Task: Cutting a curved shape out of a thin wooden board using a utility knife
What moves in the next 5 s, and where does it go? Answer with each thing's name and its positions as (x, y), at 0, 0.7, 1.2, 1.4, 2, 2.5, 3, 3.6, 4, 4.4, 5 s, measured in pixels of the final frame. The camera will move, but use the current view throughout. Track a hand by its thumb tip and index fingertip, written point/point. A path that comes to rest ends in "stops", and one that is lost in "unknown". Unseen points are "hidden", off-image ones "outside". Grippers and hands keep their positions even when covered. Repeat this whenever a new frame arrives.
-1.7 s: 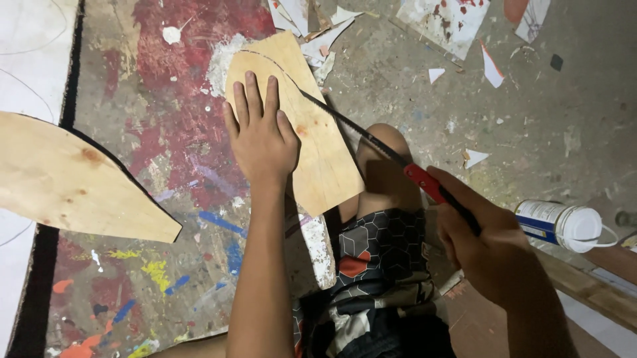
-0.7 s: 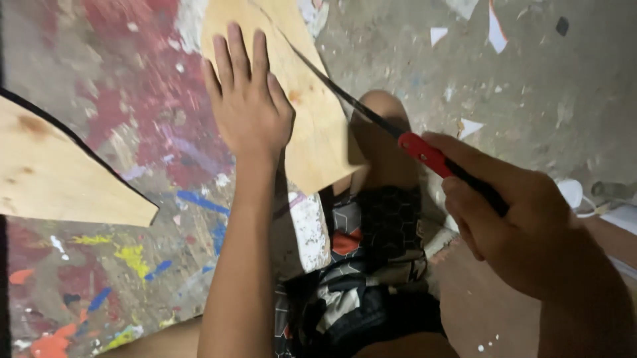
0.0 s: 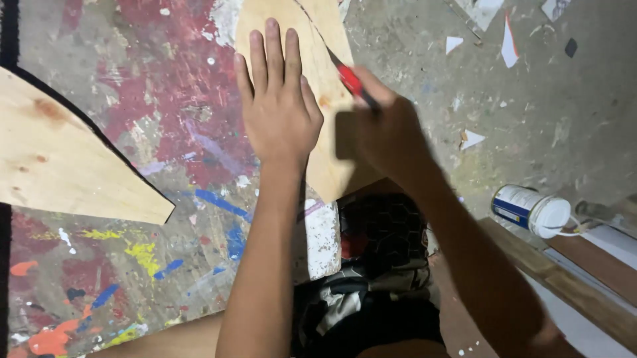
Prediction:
hand saw with red and black handle: (349, 81) (422, 181) (350, 89) (357, 91) (417, 169) (360, 116) (469, 222) (455, 218) (452, 223) (455, 219) (447, 200)
right hand: (363, 105)/(353, 68) (438, 215)/(426, 168) (361, 111)/(358, 77) (371, 112)/(366, 80) (431, 202)/(425, 159) (371, 147)/(355, 106) (492, 270)/(484, 215) (479, 265)/(466, 211) (473, 270)/(465, 217) (477, 263)/(460, 210) (472, 239)/(451, 191)

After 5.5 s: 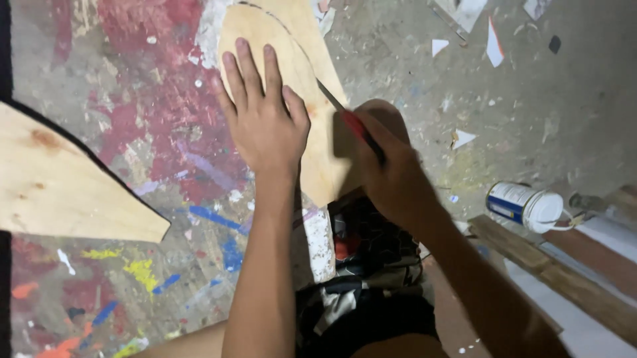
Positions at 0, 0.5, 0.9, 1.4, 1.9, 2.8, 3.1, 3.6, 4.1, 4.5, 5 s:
hand saw with red and black handle: (353, 124) (346, 112) (327, 93) (345, 116) (394, 177) (397, 175) (394, 165) (351, 117) (392, 158) (392, 135) (331, 86)
plywood board with curved cut: (297, 96) (306, 97) (295, 98) (299, 95) (305, 93) (301, 87) (297, 85) (299, 87) (302, 85) (294, 80) (294, 77)
left hand: (282, 87)/(269, 46) (293, 87)/(276, 40) (289, 86)/(279, 49) (299, 83)/(288, 56) (300, 81)/(289, 53) (298, 76)/(281, 50) (295, 76)/(285, 48) (295, 71)/(275, 43) (297, 73)/(287, 43) (290, 69)/(274, 41) (295, 72)/(268, 37)
right hand: (362, 142)/(352, 113) (362, 138)/(351, 101) (327, 120)/(329, 85) (339, 147)/(331, 113) (410, 215)/(392, 165) (416, 208)/(398, 162) (409, 193)/(399, 154) (364, 138)/(346, 114) (407, 182)/(393, 146) (411, 156)/(385, 121) (338, 106)/(333, 76)

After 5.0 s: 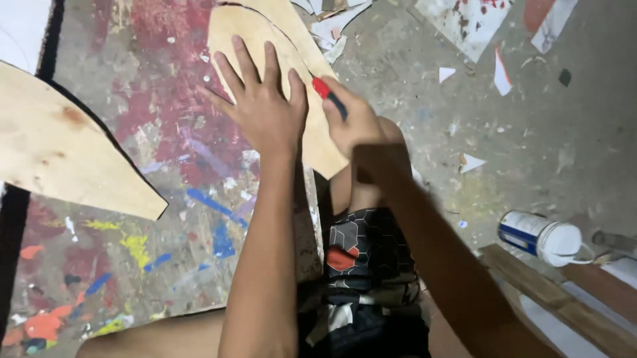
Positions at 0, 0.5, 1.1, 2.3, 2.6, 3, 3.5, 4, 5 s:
hand saw with red and black handle: (321, 88) (323, 96) (323, 96) (324, 104) (320, 99) (330, 97) (328, 101) (320, 97) (318, 108)
plywood board with curved cut: (289, 80) (294, 85) (289, 85) (294, 99) (289, 99) (297, 94) (298, 96) (299, 91) (305, 83)
left hand: (289, 74)/(267, 45) (282, 108)/(277, 83) (287, 146)/(281, 118) (283, 87)/(267, 52) (283, 86)/(265, 50) (289, 87)/(271, 50) (286, 89)/(261, 53) (286, 89)/(260, 52) (283, 88)/(267, 50)
right hand: (327, 106)/(324, 81) (467, 209)/(465, 187) (379, 164)/(381, 140) (336, 150)/(339, 126) (335, 139)/(338, 120) (339, 144)/(348, 117) (337, 137)/(335, 115) (314, 138)/(318, 131) (290, 142)/(297, 141)

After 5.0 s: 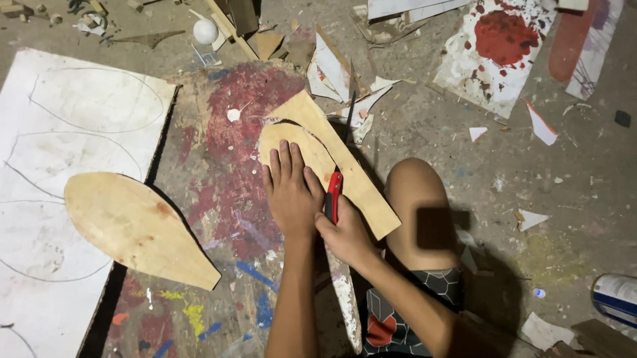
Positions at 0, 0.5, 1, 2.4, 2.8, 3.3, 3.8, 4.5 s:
hand saw with red and black handle: (335, 185) (330, 182) (367, 177) (364, 187) (354, 184) (374, 176) (372, 176) (387, 176)
plywood board with curved cut: (324, 166) (314, 163) (324, 158) (329, 156) (320, 153) (335, 161) (339, 155) (343, 141)
left hand: (308, 171)/(294, 145) (295, 174)/(251, 158) (341, 208)/(305, 197) (353, 213)/(352, 216) (347, 208)/(337, 200) (348, 200)/(344, 198) (355, 202)/(353, 205) (356, 196)/(351, 201)
right hand: (314, 215)/(320, 214) (317, 218)/(322, 216) (344, 224)/(353, 223) (357, 208)/(358, 213) (346, 208)/(358, 208) (377, 183)/(370, 197) (370, 192)/(370, 199) (397, 192)/(380, 205)

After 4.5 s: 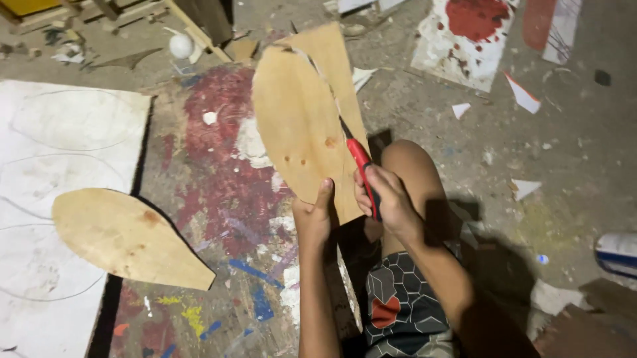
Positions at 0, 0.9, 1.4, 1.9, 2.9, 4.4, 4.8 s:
hand saw with red and black handle: (357, 153) (397, 144) (407, 220) (398, 222) (398, 225) (321, 149) (331, 163)
plywood board with curved cut: (312, 124) (279, 141) (287, 146) (298, 149) (298, 151) (287, 142) (296, 154)
left hand: (331, 177)/(329, 183) (289, 179)/(268, 180) (286, 163)/(272, 138) (299, 159)/(278, 137) (299, 160)/(277, 139) (301, 155)/(277, 133) (307, 163)/(284, 134)
right hand: (370, 168)/(357, 183) (398, 175)/(394, 177) (426, 242)/(421, 267) (417, 250)/(407, 216) (420, 253)/(408, 215) (329, 161)/(318, 146) (339, 173)/(331, 154)

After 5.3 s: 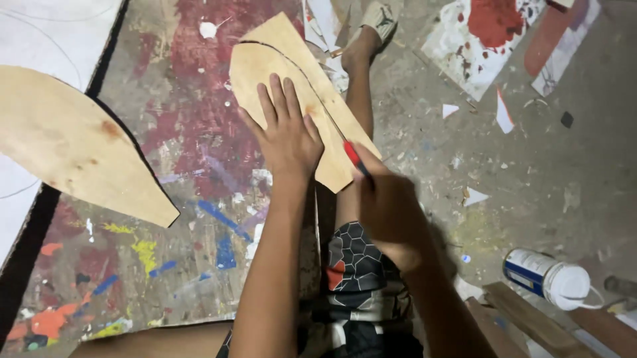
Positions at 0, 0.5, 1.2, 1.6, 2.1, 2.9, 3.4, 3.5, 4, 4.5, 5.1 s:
hand saw with red and black handle: (351, 153) (386, 193) (371, 180) (371, 173) (338, 132) (355, 146) (376, 201) (379, 226) (402, 240) (407, 242) (408, 220)
left hand: (309, 117)/(287, 78) (307, 113)/(288, 75) (307, 109)/(282, 74) (303, 110)/(284, 76) (306, 113)/(289, 76) (304, 114)/(285, 79) (304, 111)/(287, 76) (304, 110)/(285, 75) stops
right hand: (359, 167)/(350, 139) (401, 216)/(387, 181) (381, 198)/(372, 169) (375, 190)/(368, 155) (341, 146)/(338, 120) (362, 172)/(357, 139) (389, 242)/(383, 199) (389, 269)/(382, 224) (415, 280)/(414, 235) (421, 282)/(419, 238) (421, 250)/(412, 208)

